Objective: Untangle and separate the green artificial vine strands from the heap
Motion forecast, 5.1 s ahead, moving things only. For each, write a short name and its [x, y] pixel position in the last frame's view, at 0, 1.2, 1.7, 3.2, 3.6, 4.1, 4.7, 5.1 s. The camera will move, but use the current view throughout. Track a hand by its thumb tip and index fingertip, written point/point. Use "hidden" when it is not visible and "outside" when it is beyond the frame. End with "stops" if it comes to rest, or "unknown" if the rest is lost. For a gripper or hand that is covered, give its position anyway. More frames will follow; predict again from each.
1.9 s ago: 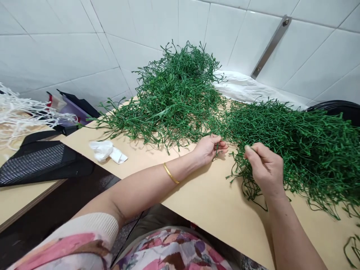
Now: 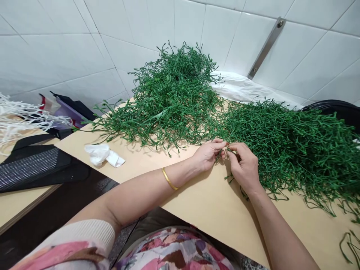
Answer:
green artificial vine strand: [225, 150] [215, 151] [225, 147] [225, 149] [227, 152] [228, 153] [231, 150] [229, 149]
left hand: [229, 144]/[224, 144] [218, 136]/[218, 136] [230, 149]/[225, 144] [229, 147]/[226, 148] [231, 146]/[225, 149] [232, 147]/[225, 149] [229, 157]/[226, 155] [228, 151]/[221, 149]
right hand: [229, 153]/[225, 152] [220, 168]/[230, 179] [231, 154]/[236, 150] [236, 156]/[227, 143] [230, 154]/[231, 150] [236, 156]/[229, 151] [244, 152]/[235, 142] [246, 153]/[243, 156]

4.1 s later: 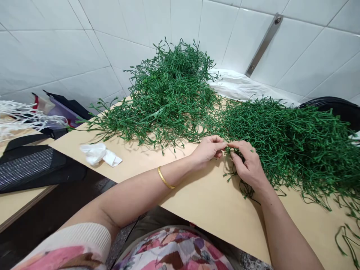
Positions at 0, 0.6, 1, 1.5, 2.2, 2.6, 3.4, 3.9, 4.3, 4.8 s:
left hand: [230, 144]/[223, 147] [228, 155]/[224, 152] [226, 149]/[219, 146] [230, 150]/[221, 147] [222, 143]/[219, 141] [224, 144]/[218, 143] [227, 146]/[218, 145] [223, 143]/[218, 143] stops
right hand: [234, 153]/[227, 148] [242, 149]/[234, 139] [244, 150]/[241, 153] [232, 151]/[229, 154] [243, 148]/[240, 146] [234, 158]/[231, 147] [227, 154]/[223, 148] [227, 154]/[222, 151] [229, 153]/[223, 150] [226, 154]/[221, 146]

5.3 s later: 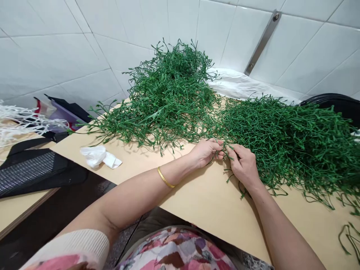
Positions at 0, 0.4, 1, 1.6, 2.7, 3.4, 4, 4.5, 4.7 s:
green artificial vine strand: [224, 149] [225, 151] [222, 155] [221, 153] [224, 154] [223, 151] [225, 157] [230, 146] [228, 147]
left hand: [222, 150]/[222, 143] [224, 154]/[219, 148] [227, 154]/[221, 147] [226, 154]/[219, 147] [228, 152]/[221, 148] [228, 148]/[221, 145] [233, 153]/[222, 151] [227, 140]/[221, 143] [226, 145]/[218, 143]
right hand: [229, 151]/[224, 152] [229, 152]/[224, 153] [231, 156]/[224, 151] [228, 159]/[224, 157] [226, 154]/[229, 163] [228, 153]/[226, 156] [229, 155]/[234, 166] [253, 143]/[255, 155] [258, 141]/[248, 147]

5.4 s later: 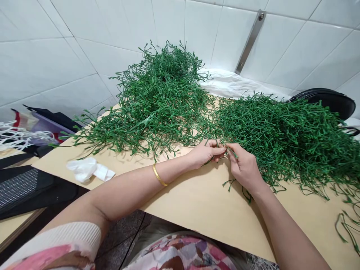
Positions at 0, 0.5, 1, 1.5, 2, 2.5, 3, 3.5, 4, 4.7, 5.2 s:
left hand: [229, 150]/[223, 154] [232, 151]/[224, 154] [227, 146]/[218, 150] [225, 144]/[226, 149] [227, 153]/[227, 146] [226, 156]/[225, 158] [227, 159]/[229, 156] [226, 149]/[221, 150] [228, 148]/[220, 150] [226, 152]/[227, 151] [226, 148]/[223, 151]
right hand: [230, 154]/[223, 149] [229, 149]/[230, 160] [249, 146]/[248, 159] [232, 150]/[231, 146] [246, 145]/[245, 144] [230, 152]/[226, 146] [234, 151]/[231, 154] [233, 151]/[231, 153] [232, 153]/[222, 146] [231, 152]/[226, 150] [226, 154]/[221, 144]

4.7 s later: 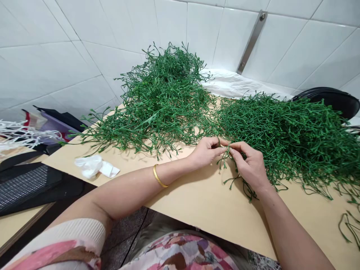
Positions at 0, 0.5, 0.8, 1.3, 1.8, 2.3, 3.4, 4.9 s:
green artificial vine strand: [224, 152] [223, 152] [224, 151] [226, 152] [228, 152] [228, 153] [222, 151] [238, 150]
left hand: [227, 150]/[229, 149] [227, 147]/[224, 149] [229, 148]/[224, 151] [230, 149]/[224, 153] [227, 153]/[226, 152] [229, 154]/[229, 155] [227, 144]/[221, 150] [247, 152]/[240, 158]
right hand: [232, 150]/[227, 148] [227, 152]/[222, 143] [231, 151]/[225, 145] [231, 152]/[224, 145] [230, 151]/[223, 148] [230, 150]/[226, 155] [225, 151]/[222, 146] [263, 144]/[255, 147]

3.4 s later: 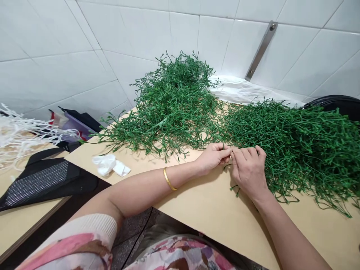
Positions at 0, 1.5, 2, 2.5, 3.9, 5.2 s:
green artificial vine strand: [229, 156] [246, 157] [249, 172] [263, 163] [243, 172] hidden
left hand: [235, 150]/[228, 156] [256, 159]/[248, 165] [251, 177]/[241, 181] [254, 163]/[246, 170] [242, 157]/[238, 157] [271, 165]/[272, 172]
right hand: [232, 157]/[229, 151] [272, 152]/[264, 154] [250, 157]/[247, 162] [271, 151]/[266, 154] [247, 166]/[242, 172] [238, 165]/[234, 167]

